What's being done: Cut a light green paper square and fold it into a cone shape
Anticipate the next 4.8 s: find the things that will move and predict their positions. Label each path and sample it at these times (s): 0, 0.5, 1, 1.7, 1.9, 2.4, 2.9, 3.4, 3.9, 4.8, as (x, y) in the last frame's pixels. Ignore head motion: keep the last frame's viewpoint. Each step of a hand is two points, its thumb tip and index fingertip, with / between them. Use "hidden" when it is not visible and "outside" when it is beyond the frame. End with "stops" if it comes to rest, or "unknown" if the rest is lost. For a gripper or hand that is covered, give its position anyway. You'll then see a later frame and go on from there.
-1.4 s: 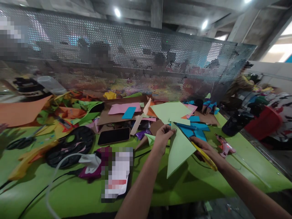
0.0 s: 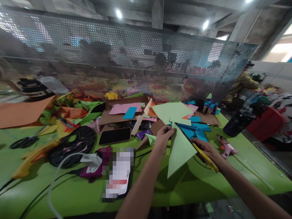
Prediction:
light green paper square: (180, 151) (180, 151) (180, 152) (180, 153) (181, 153) (180, 153) (181, 153) (178, 147) (180, 144) (183, 158)
yellow-handled scissors: (196, 148) (196, 148) (195, 148) (196, 149) (196, 148) (196, 148) (196, 148) (193, 117) stops
left hand: (177, 129)/(172, 132) (176, 129)/(171, 132) (176, 129)/(171, 132) (179, 130)/(173, 133) (179, 130)/(174, 133) (179, 131)/(174, 133) (179, 131)/(174, 133) (175, 127)/(172, 130) (174, 126)/(171, 129) (173, 163)/(171, 152)
right hand: (192, 149)/(186, 144) (190, 149)/(186, 144) (193, 155)/(186, 144) (191, 148)/(185, 142) (191, 149)/(185, 144) (190, 149)/(186, 145) (190, 149)/(186, 146) (194, 118)/(191, 114) (188, 133)/(186, 139) (194, 156)/(195, 156)

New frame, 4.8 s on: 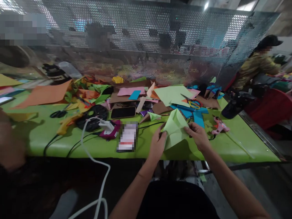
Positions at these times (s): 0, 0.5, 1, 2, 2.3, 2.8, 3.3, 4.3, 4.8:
light green paper square: (175, 129) (170, 140) (172, 145) (168, 140) (167, 139) (166, 140) stops
left hand: (167, 132)/(166, 125) (176, 166)/(183, 157) (169, 171)/(172, 149) (158, 143)/(156, 146) (156, 139)/(154, 142) (161, 148)/(158, 141) (163, 158)/(164, 148) (155, 144)/(156, 138) (156, 143)/(157, 142)
right hand: (185, 127)/(186, 129) (181, 140)/(177, 136) (185, 149)/(182, 145) (177, 134)/(179, 137) (176, 136)/(177, 130) (177, 138)/(176, 131) (177, 143)/(176, 144) (175, 137)/(174, 138) (175, 138)/(175, 139)

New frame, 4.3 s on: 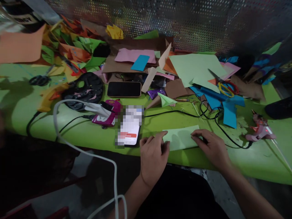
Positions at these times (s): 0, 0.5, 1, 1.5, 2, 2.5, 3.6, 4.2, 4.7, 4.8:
light green paper square: (181, 138) (180, 139) (180, 138) (180, 138) (182, 138) (183, 137) (180, 140) (184, 146) (188, 147) (188, 144)
left hand: (166, 142)/(167, 134) (167, 140)/(169, 139) (167, 139)/(169, 138) (167, 139)/(168, 138) (170, 142)/(177, 138) (179, 161)/(185, 146) (168, 165)/(171, 148) (164, 155)/(174, 139) (168, 156)/(180, 150) (169, 155)/(178, 151)
right hand: (194, 136)/(192, 136) (194, 137)/(192, 137) (194, 137)/(192, 138) (194, 136)/(192, 137) (194, 136)/(194, 136) (198, 144)/(195, 135) (187, 145)/(183, 129) (204, 145)/(193, 152) (204, 151)/(200, 149) (206, 152)/(200, 149)

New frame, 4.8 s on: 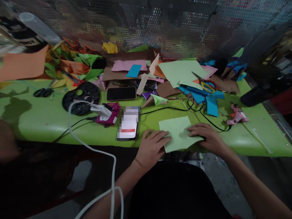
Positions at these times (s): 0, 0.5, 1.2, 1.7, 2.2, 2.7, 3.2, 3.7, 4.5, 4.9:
light green paper square: (179, 133) (175, 127) (174, 126) (174, 126) (175, 126) (174, 126) (175, 127) (175, 126) (179, 129) (175, 137)
left hand: (164, 144)/(171, 139) (163, 128)/(160, 132) (161, 129)/(161, 124) (161, 129)/(163, 127) (167, 132)/(172, 128) (175, 146)/(177, 133) (165, 147)/(170, 134) (164, 145)/(167, 131) (169, 132)/(175, 134) (156, 140)/(165, 139)
right hand: (195, 138)/(189, 136) (186, 124)/(188, 125) (185, 124)/(182, 123) (185, 125)/(182, 124) (185, 125)/(183, 123) (183, 135)/(179, 126) (190, 144)/(185, 133) (188, 130)/(189, 114) (195, 142)/(183, 134) (196, 139)/(185, 135)

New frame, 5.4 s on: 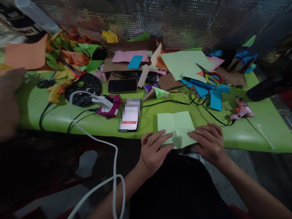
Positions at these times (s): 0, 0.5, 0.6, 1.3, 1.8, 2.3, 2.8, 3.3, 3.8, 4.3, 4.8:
light green paper square: (177, 129) (175, 128) (175, 127) (172, 120) (171, 119) (173, 118) (175, 118) (177, 119) (182, 127) (193, 104) (200, 81)
left hand: (167, 145)/(174, 146) (155, 137)/(163, 138) (156, 137)/(165, 135) (161, 123)/(160, 119) (158, 122)/(162, 115) (174, 136)/(175, 121) (176, 138)/(176, 122) (175, 137)/(179, 124) (176, 142)/(180, 127) (180, 107)/(178, 114) (187, 83)/(183, 93)
right hand: (195, 138)/(188, 135) (194, 130)/(185, 128) (194, 130)/(186, 130) (186, 120)/(182, 113) (185, 120)/(180, 115) (184, 118)/(179, 114) (183, 138)/(177, 128) (191, 133)/(186, 125) (193, 144)/(188, 138) (219, 98)/(225, 86) (208, 82)/(208, 85)

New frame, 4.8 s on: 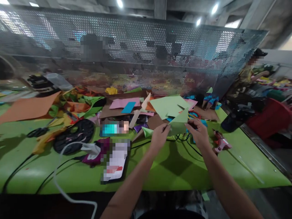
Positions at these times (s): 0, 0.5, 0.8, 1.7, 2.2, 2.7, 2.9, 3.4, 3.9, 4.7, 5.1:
light green paper square: (179, 123) (183, 128) (182, 129) (180, 131) (178, 130) (182, 127) stops
left hand: (170, 125)/(168, 133) (171, 132)/(172, 136) (171, 131)/(172, 132) (169, 130)/(169, 131) (167, 129)/(167, 130) (173, 132)/(174, 125) (174, 132)/(174, 124) (175, 133)/(175, 126) (175, 134)/(176, 126) (177, 137)/(176, 126) (177, 137)/(177, 126)
right hand: (185, 124)/(186, 125) (179, 130)/(177, 131) (178, 130)/(176, 131) (178, 131)/(176, 131) (174, 134)/(174, 136) (178, 129)/(175, 131) (178, 129)/(175, 128) stops

